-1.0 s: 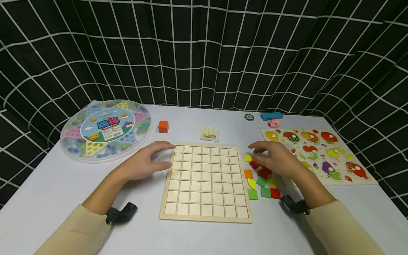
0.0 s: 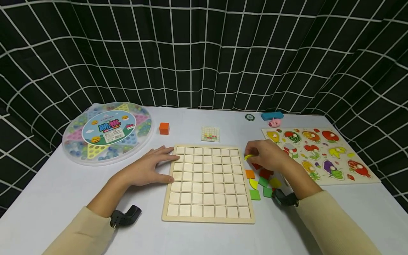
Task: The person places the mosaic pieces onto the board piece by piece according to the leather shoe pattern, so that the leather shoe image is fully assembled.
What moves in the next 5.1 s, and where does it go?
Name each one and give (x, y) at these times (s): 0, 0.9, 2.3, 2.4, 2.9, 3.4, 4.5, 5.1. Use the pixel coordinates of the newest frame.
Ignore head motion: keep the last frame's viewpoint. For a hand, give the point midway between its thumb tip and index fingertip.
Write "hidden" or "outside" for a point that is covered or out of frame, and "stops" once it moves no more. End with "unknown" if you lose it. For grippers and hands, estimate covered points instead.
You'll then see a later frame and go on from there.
yellow quarter-circle tile: (248, 157) (196, 167) (188, 177) stops
right hand: (250, 159) (200, 166) (195, 177) (194, 178) (196, 176) (227, 169) (256, 185) (257, 185)

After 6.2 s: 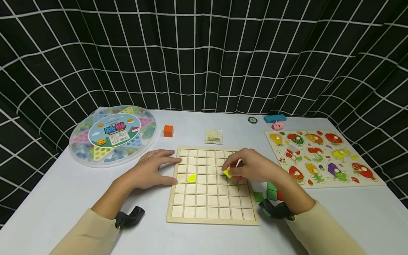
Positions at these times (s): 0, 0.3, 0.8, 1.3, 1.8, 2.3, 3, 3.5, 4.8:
yellow quarter-circle tile: (228, 173) (216, 168) (213, 170) (212, 178) stops
right hand: (232, 173) (217, 167) (213, 168) (213, 173) (213, 179) (212, 180) (215, 178) (246, 173) (281, 182)

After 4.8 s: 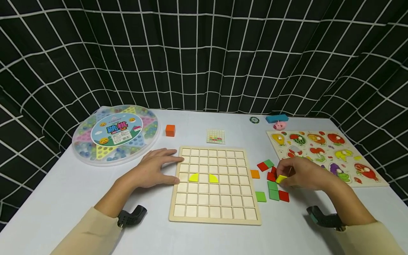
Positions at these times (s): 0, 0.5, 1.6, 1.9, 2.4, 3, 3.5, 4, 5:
yellow square tile: (281, 178) (249, 164) (203, 188) stops
orange square tile: (255, 174) (255, 174) (255, 174) (255, 174) (254, 174) (254, 174) (254, 170) (218, 169) (191, 188)
right hand: (283, 182) (251, 163) (206, 187) (206, 186) (229, 169) (257, 174) (255, 171) (222, 167) (193, 186)

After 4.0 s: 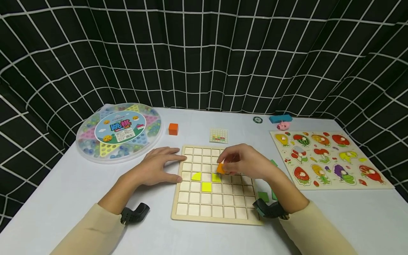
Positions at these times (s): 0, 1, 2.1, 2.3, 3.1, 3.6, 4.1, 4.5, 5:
orange square tile: (221, 169) (194, 187) stops
green square tile: (276, 186) (276, 186) (276, 186) (275, 186) (273, 186) (273, 185) (267, 178) (236, 176) (201, 190)
right hand: (225, 166) (196, 185) (260, 175) (269, 181) (275, 188) (276, 187) (268, 179) (240, 175) (206, 189)

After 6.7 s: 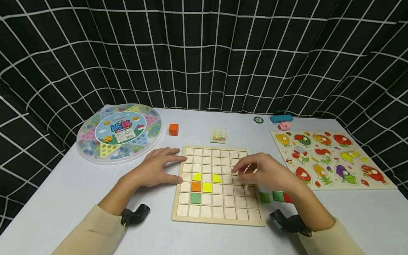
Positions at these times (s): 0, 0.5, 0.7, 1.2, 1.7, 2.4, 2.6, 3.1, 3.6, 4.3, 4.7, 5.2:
red square tile: hidden (275, 179) (276, 177) (274, 176) (240, 179) (206, 199) stops
red square tile: (266, 167) (266, 167) (266, 167) (266, 167) (266, 167) (266, 167) (266, 167) (266, 167) (266, 167) (268, 165) (252, 167) (222, 192)
right hand: (239, 177) (272, 174) (278, 179) (276, 178) (244, 176) (209, 198) (208, 199) (234, 178) (261, 168) (268, 167) (253, 166) (226, 189)

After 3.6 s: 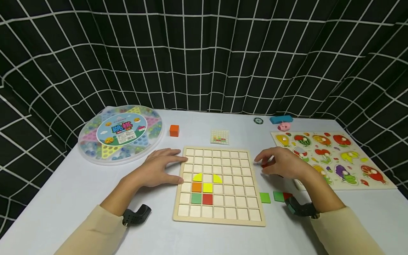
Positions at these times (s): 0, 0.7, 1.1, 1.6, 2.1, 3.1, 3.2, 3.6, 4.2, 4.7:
red square tile: (266, 166) (268, 165) (252, 167) (223, 192) (218, 200) stops
lime green square tile: (265, 198) (265, 198) (265, 198) (265, 198) (265, 198) (265, 198) (265, 198) (264, 196) (246, 188) (230, 200)
right hand: (261, 168) (268, 167) (253, 166) (227, 190) (221, 198) (266, 189) (267, 192) (266, 200) (249, 190) (232, 197)

